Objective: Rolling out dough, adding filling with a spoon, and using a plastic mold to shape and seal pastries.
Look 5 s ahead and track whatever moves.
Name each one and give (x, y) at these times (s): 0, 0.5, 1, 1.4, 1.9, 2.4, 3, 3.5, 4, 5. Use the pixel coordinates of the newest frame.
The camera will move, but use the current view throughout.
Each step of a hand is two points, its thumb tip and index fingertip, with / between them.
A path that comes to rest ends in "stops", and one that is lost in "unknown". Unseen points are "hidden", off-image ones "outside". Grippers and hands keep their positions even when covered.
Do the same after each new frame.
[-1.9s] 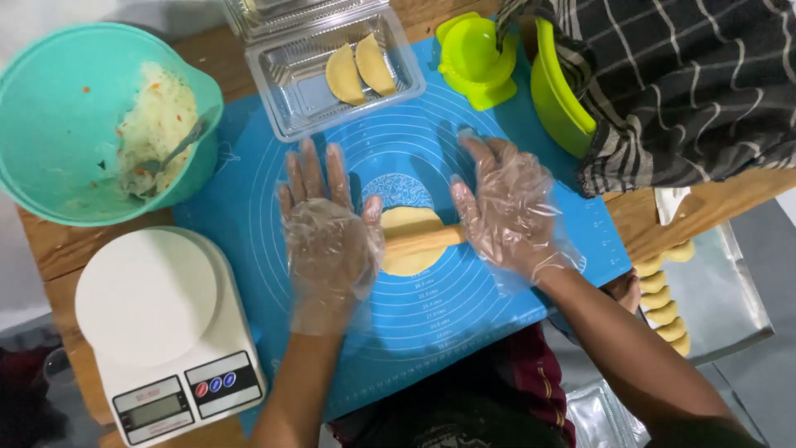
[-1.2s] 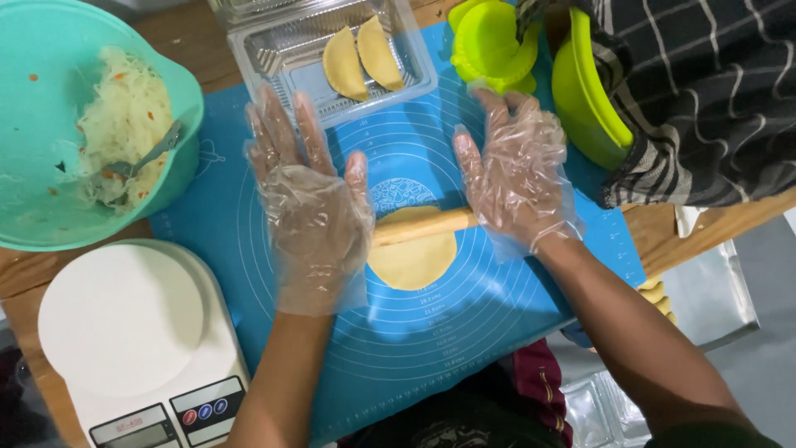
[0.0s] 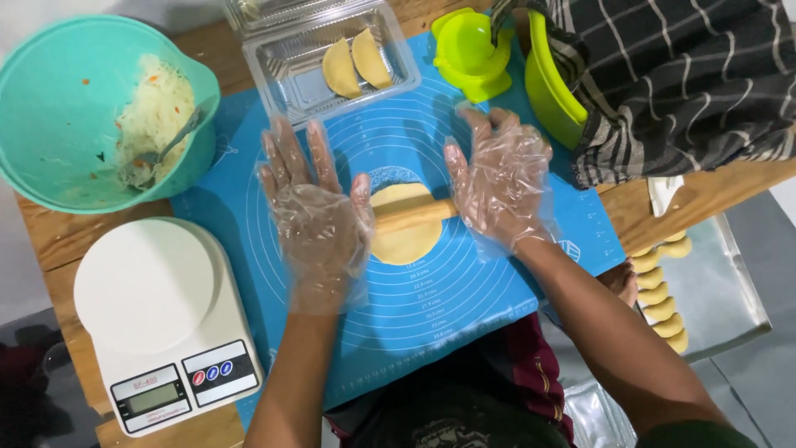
wooden rolling pin: (414, 215) (402, 179) (398, 169) (398, 165) (399, 166) (384, 155) (487, 158) (511, 165) (514, 163) (408, 224)
flat piece of dough: (404, 224) (398, 216) (398, 215) (398, 217) (397, 219) (396, 216) (400, 215) (401, 218) (439, 217) (398, 219)
left hand: (361, 170)/(310, 123) (320, 98)/(267, 48) (307, 74)/(248, 28) (311, 58)/(259, 11) (351, 112)/(311, 47) (349, 142)/(334, 75) (392, 186)/(376, 166) (397, 190)/(391, 181) (432, 200)/(419, 192) (381, 195)/(343, 130)
right hand: (451, 145)/(468, 108) (445, 77)/(459, 51) (440, 54)/(453, 37) (426, 49)/(443, 21) (420, 54)/(432, 23) (413, 163)/(395, 134) (503, 182)/(483, 162) (522, 181)/(499, 167) (521, 174)/(498, 168) (429, 199)/(425, 151)

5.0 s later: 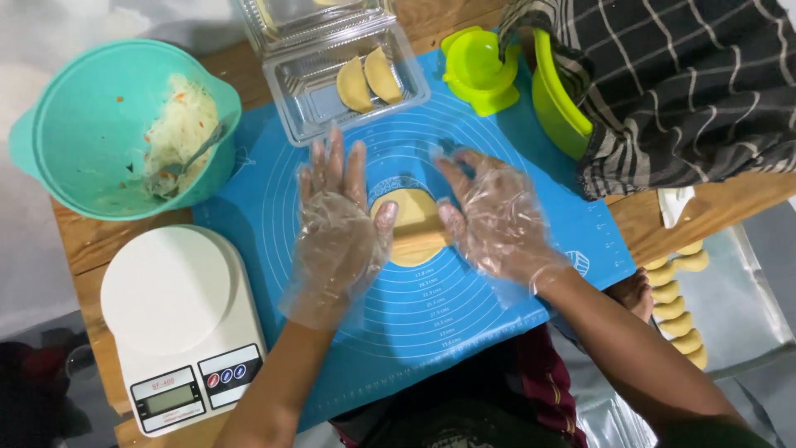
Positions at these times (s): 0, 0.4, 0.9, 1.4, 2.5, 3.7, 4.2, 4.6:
wooden rolling pin: (419, 233) (410, 214) (405, 205) (416, 212) (406, 181) (405, 170) (405, 180) (403, 163)
left hand: (394, 204)/(359, 143) (378, 154)/(340, 97) (360, 134)/(317, 78) (399, 187)/(358, 125) (366, 116)/(317, 61) (348, 98)/(297, 57) (361, 130)/(307, 85) (351, 90)/(294, 45)
right hand: (440, 209)/(436, 163) (436, 145)/(441, 89) (431, 123)/(442, 71) (429, 165)/(438, 104) (419, 95)/(425, 48) (420, 87)/(432, 39) (426, 113)/(434, 52) (421, 77)/(435, 25)

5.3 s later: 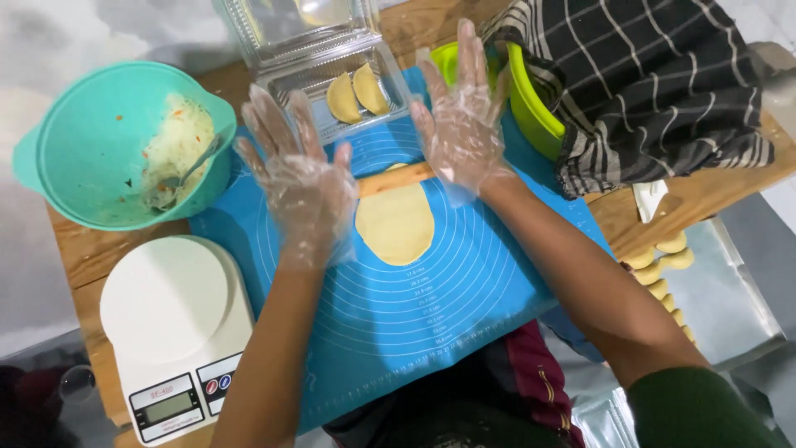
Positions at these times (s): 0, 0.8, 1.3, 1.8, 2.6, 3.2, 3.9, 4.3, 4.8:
wooden rolling pin: (393, 179) (384, 160) (459, 155) (501, 185) (499, 177) (499, 177) (489, 173) (426, 230) (404, 231)
flat piece of dough: (394, 217) (396, 214) (396, 214) (397, 217) (416, 231) (402, 234) stops
left hand: (345, 141)/(291, 89) (340, 180)/(327, 167) (349, 152)/(323, 141) (410, 181)/(403, 167) (407, 200)/(409, 189) (369, 212)/(364, 204) (395, 268)/(380, 222) (345, 212)/(319, 157) (381, 195)/(343, 140)
right hand: (417, 100)/(419, 41) (412, 130)/(410, 58) (490, 188)/(481, 185) (508, 209)/(530, 201) (434, 249)/(430, 226) (431, 222)/(425, 210) (494, 189)/(515, 189) (448, 228)/(431, 223) (423, 199)/(422, 154)

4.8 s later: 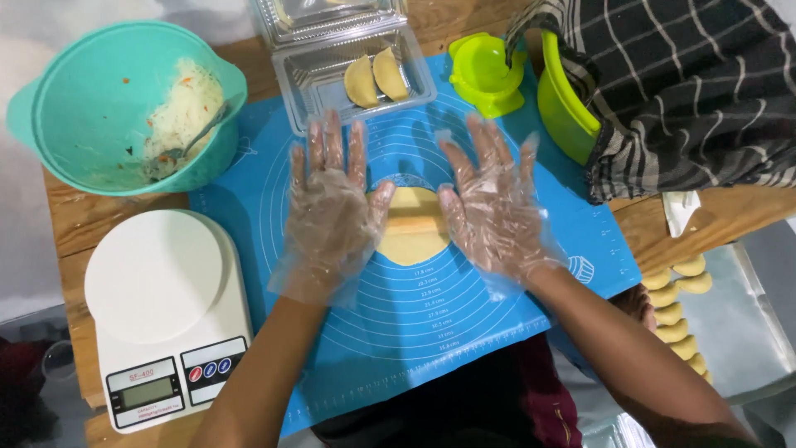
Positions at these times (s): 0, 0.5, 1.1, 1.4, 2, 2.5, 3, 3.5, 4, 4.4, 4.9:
wooden rolling pin: (415, 224) (412, 196) (409, 176) (409, 166) (410, 163) (415, 166) (412, 156) (409, 149) (410, 171) (401, 163) (407, 202)
flat piece of dough: (410, 227) (409, 216) (404, 206) (403, 201) (406, 201) (411, 201) (406, 202) (409, 207) stops
left hand: (394, 183)/(358, 121) (383, 133)/(341, 71) (371, 97)/(324, 44) (363, 78)/(305, 28) (364, 77)/(300, 23) (375, 113)/(322, 57) (376, 88)/(327, 38) (359, 74)/(312, 23) (381, 173)/(377, 147) (367, 168)/(333, 170) (379, 193)/(339, 141)
right hand: (440, 190)/(441, 143) (431, 135)/(451, 86) (429, 106)/(454, 59) (437, 83)/(455, 32) (431, 78)/(449, 24) (443, 101)/(456, 38) (431, 75)/(456, 30) (431, 58)/(451, 6) (439, 135)/(452, 87) (429, 129)/(441, 124) (425, 159)/(434, 102)

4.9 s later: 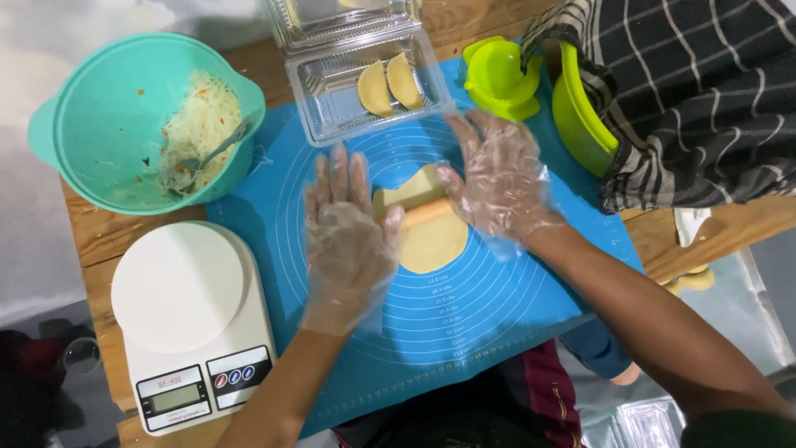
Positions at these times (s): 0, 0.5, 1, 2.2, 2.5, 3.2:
wooden rolling pin: (423, 213) (416, 188) (410, 176) (408, 164) (410, 174) (444, 248)
left hand: (396, 205)/(356, 153) (369, 151)/(317, 102) (357, 125)/(299, 81) (341, 106)/(280, 66) (369, 203)/(360, 168) (415, 250)/(409, 209)
right hand: (440, 168)/(449, 111) (433, 113)/(431, 70) (430, 85)/(452, 29) (436, 46)/outside (445, 133)/(439, 106) (468, 243)/(480, 223)

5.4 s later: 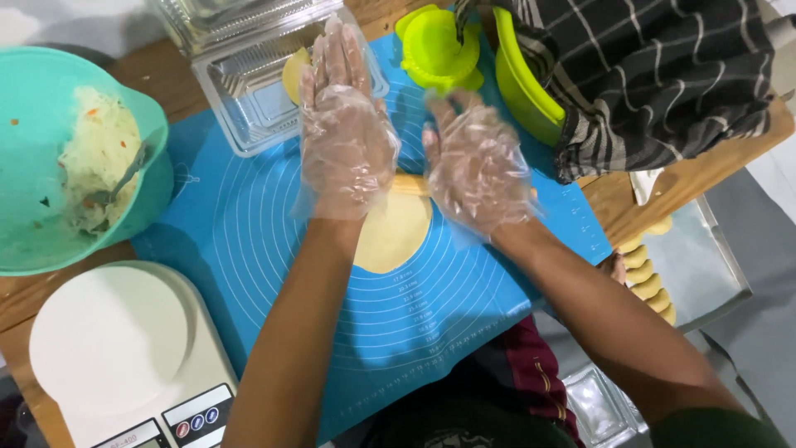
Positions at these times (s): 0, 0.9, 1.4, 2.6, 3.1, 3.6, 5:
wooden rolling pin: (417, 185) (417, 160) (420, 151) (368, 204) (356, 212) (377, 228) (425, 271)
left hand: (368, 95)/(352, 32) (399, 31)/outside (418, 228)/(406, 177) (309, 205)/(271, 165) (307, 157)/(267, 103) (330, 207)/(281, 159) (400, 319)/(360, 270)
right hand: (458, 125)/(445, 91) (456, 95)/(452, 35) (431, 72)/(430, 41) (371, 218)/(369, 199) (355, 112)/(333, 96) (383, 148)/(371, 93) (474, 218)/(453, 170)

